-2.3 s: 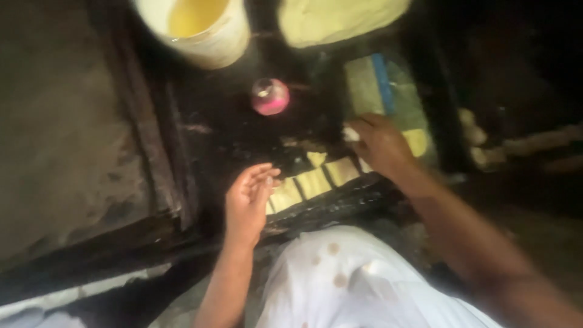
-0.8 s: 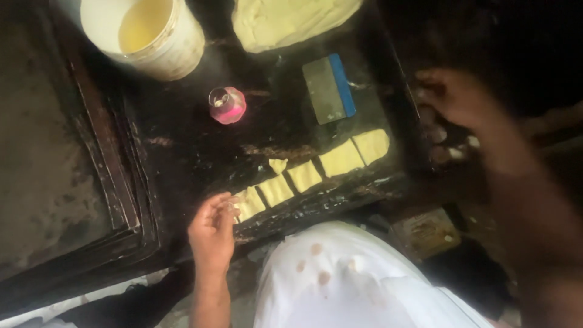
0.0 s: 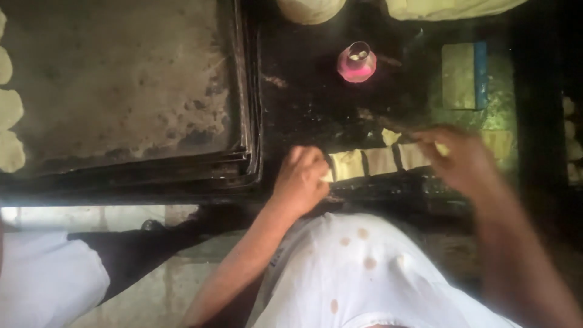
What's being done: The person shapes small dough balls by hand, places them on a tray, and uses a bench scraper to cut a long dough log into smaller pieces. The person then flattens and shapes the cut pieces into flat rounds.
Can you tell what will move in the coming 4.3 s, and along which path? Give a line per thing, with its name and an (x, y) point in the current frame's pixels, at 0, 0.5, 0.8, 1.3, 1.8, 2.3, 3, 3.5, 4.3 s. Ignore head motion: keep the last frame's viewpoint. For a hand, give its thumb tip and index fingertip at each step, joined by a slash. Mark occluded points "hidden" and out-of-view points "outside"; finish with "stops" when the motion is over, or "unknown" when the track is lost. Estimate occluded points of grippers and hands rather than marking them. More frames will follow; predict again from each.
square dough piece: (325, 173) (308, 168) (309, 150) (348, 156) (361, 163) (364, 170) (353, 168) (342, 153) (290, 145)
left hand: (322, 183)/(325, 172) (305, 172)/(307, 158) (314, 164)/(313, 141) (348, 169)/(358, 161) (354, 154)/(354, 150) (356, 155)/(360, 157) (354, 176)/(362, 164) (345, 159)/(352, 149) (296, 151)/(289, 130)
right hand: (422, 148)/(418, 137) (366, 146)/(365, 140) (357, 152)/(359, 141) (349, 157)/(356, 149) (368, 167)/(370, 160) (365, 175)/(365, 165) (363, 177)/(361, 169) (379, 181)/(364, 178) (329, 155)/(329, 149)

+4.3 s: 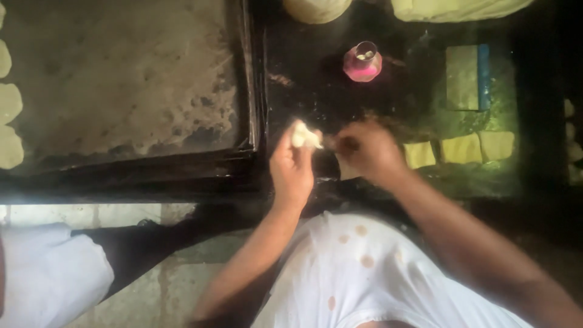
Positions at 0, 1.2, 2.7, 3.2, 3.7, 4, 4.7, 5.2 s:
square dough piece: (305, 138) (350, 149) outside (552, 84) (546, 89) (565, 79) stops
square dough piece: (349, 166) (349, 166) (349, 166) (349, 166) (349, 166) (349, 166) (346, 173) (319, 142)
small dough scrap: (401, 132) (401, 132) (401, 132) (401, 132) (401, 132) (401, 132) (401, 132) (337, 189)
left hand: (310, 143)/(304, 123) (353, 154)/(359, 140) (353, 149)/(357, 137) (357, 152)/(360, 142) (353, 150)/(355, 143) (334, 151)/(333, 144) (339, 180)/(338, 163) (320, 153)/(320, 133)
right hand: (341, 149)/(342, 143) (360, 175)/(363, 168) outside (551, 85)/(557, 75) (557, 86)/(555, 78) outside (355, 168)/(352, 158) (346, 185)/(340, 180)

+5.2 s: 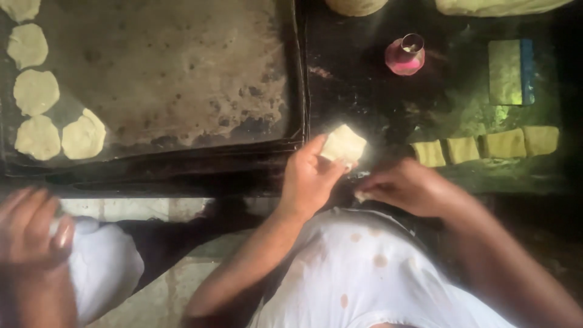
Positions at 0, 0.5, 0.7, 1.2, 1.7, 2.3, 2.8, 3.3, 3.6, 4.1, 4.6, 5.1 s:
square dough piece: (343, 147) (380, 157) (393, 150) (428, 151) (440, 152) (493, 139) outside (580, 60) outside outside stops
square dough piece: (428, 154) (428, 154) (428, 154) (428, 154) (428, 154) (428, 154) (428, 154) (428, 154) (428, 154) (428, 154) (377, 151) (383, 138)
left hand: (346, 159)/(346, 137) (383, 161)/(379, 152) (384, 149)/(395, 138) (426, 160)/(418, 154) (434, 151)/(442, 144) (450, 159)/(447, 130) (402, 153)/(404, 147) (390, 156)/(393, 151) (392, 158)/(395, 154) (378, 158)/(380, 152) (377, 161)/(380, 150) (379, 151)/(384, 136)
right hand: (370, 191)/(363, 185) (393, 153)/(394, 141) (397, 170)/(402, 150) (436, 154)/(433, 143) (443, 174)/(450, 158) (525, 136)/(521, 126) outside (573, 62)/(579, 48) (575, 63)/(577, 55) (477, 118)/(474, 101) (404, 162)/(404, 151) (514, 145)/(518, 136)

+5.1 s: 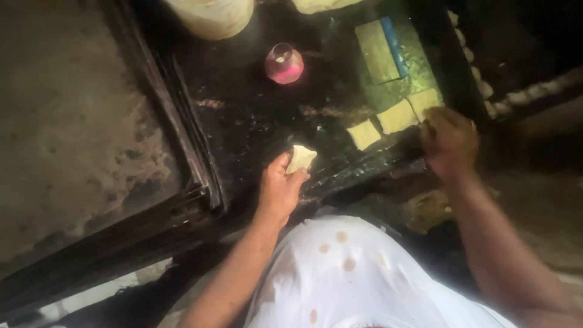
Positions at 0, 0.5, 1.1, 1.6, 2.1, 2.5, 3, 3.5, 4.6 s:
square dough piece: (302, 159) (346, 148) (390, 159) (358, 164) (355, 172) (344, 155) (337, 158) (363, 130) outside
left hand: (306, 170)/(307, 153) (335, 160)/(338, 146) (377, 163)/(377, 158) (345, 157)/(339, 146) (353, 175)/(349, 148) (342, 156)/(346, 143) (322, 154)/(304, 128) (293, 163)/(290, 150) (293, 167)/(295, 163)
right hand: (423, 124)/(423, 115) (420, 184)/(413, 184) (376, 152)/(370, 143) (365, 172)/(365, 165) (352, 159)/(354, 147) (358, 170)/(360, 164) (344, 153)/(343, 147) (357, 136)/(349, 115) outside

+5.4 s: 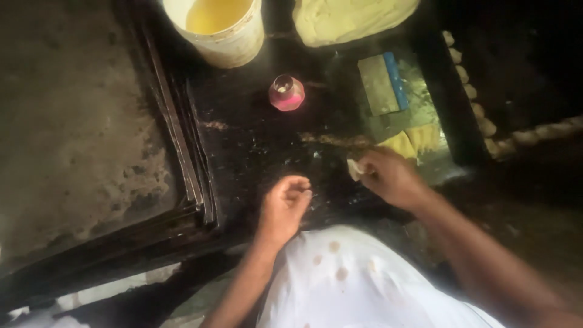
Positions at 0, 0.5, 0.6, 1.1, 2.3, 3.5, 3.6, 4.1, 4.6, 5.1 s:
square dough piece: (355, 169) (298, 183) (300, 185) (298, 181) (293, 172) (298, 188) (294, 184) (328, 179) (326, 169) (419, 26)
rounded dough end piece: (424, 138) (412, 136) (410, 135) (384, 175) (307, 183) (283, 175) stops
left hand: (307, 192)/(305, 182) (303, 189)/(306, 178) (304, 190)/(307, 179) (304, 188)/(303, 175) (302, 175)/(312, 166) (307, 188)/(312, 179) (307, 187)/(309, 176) (306, 190)/(300, 161) (268, 194)/(270, 179) (259, 192)/(260, 179)
right hand: (361, 177)/(362, 167) (423, 145)/(421, 125) (423, 137)/(420, 123) (406, 188)/(401, 177) (311, 181)/(314, 164) (317, 207)/(313, 193) (318, 204)/(315, 196) (337, 173)/(336, 166) (334, 171)/(332, 157) (431, 26)/(435, 23)

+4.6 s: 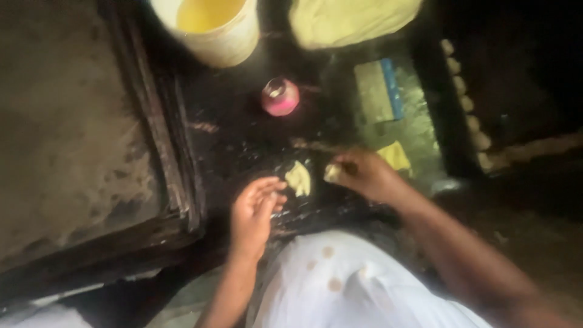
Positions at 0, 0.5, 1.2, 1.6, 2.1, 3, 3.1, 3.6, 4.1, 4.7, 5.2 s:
square dough piece: (333, 172) (426, 31) (419, 26) (429, 28) (429, 28) (429, 28) (429, 28) (429, 28) (429, 28) hidden hidden
wide square dough piece: (394, 156) (394, 156) (394, 156) (394, 156) (326, 196) (305, 210) (308, 215) (295, 195) (308, 200) (334, 191) (348, 179)
small dough scrap: hidden hidden hidden hidden hidden hidden (336, 209) (313, 162) stops
left hand: (275, 196)/(277, 182) (265, 194)/(266, 181) (270, 198)/(271, 189) (277, 192)/(279, 185) (326, 205)/(321, 189) (301, 216)/(292, 214) (295, 208)/(289, 211) (291, 202)/(289, 201) (306, 199)/(319, 190) (328, 198)/(317, 163) (287, 193)/(291, 183)
right hand: (341, 174)/(339, 160) (438, 31)/(442, 27) (419, 30)/(419, 25) (399, 123)/(399, 112) (342, 191)/(338, 179) (318, 206)/(318, 200) (332, 212)/(334, 204) (315, 187)/(308, 168) (318, 219)/(320, 200) (346, 186)/(345, 162) (350, 187)/(352, 167)

